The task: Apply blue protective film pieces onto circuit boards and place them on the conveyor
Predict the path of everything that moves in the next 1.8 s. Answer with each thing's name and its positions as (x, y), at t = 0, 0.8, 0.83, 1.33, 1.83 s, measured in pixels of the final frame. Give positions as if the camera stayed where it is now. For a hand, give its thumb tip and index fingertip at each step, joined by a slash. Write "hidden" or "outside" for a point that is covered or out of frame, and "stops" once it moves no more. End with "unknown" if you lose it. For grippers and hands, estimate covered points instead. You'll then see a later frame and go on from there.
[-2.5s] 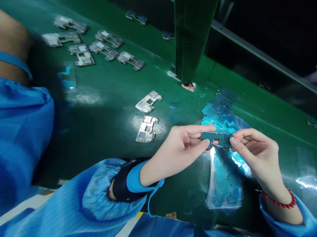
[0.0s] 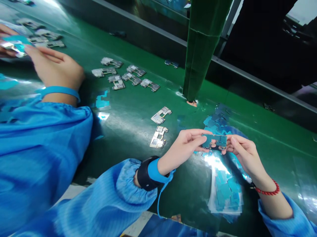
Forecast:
circuit board with blue film: hidden (248, 101) (249, 101) (280, 114) (280, 114)
left hand: (211, 136)/(214, 134) (202, 137)/(205, 129) (202, 137)/(205, 130) (208, 142)/(209, 142) (206, 142)/(210, 142)
right hand: (230, 138)/(222, 141) (244, 105)/(243, 106) (244, 106)/(243, 107) (238, 124)/(237, 124) (238, 140)/(241, 128)

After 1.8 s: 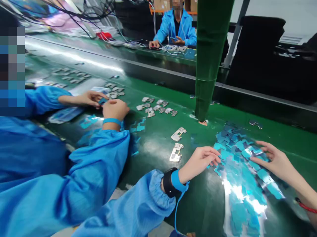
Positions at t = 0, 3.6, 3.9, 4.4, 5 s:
left hand: (216, 157)/(220, 157) (224, 170)/(227, 165) (219, 164)/(223, 157) (220, 172)/(228, 164) (204, 150)/(207, 146)
right hand: (251, 156)/(255, 143) (225, 179)/(222, 174) (247, 164)/(245, 162) (242, 171)/(243, 174) (246, 170)/(249, 170)

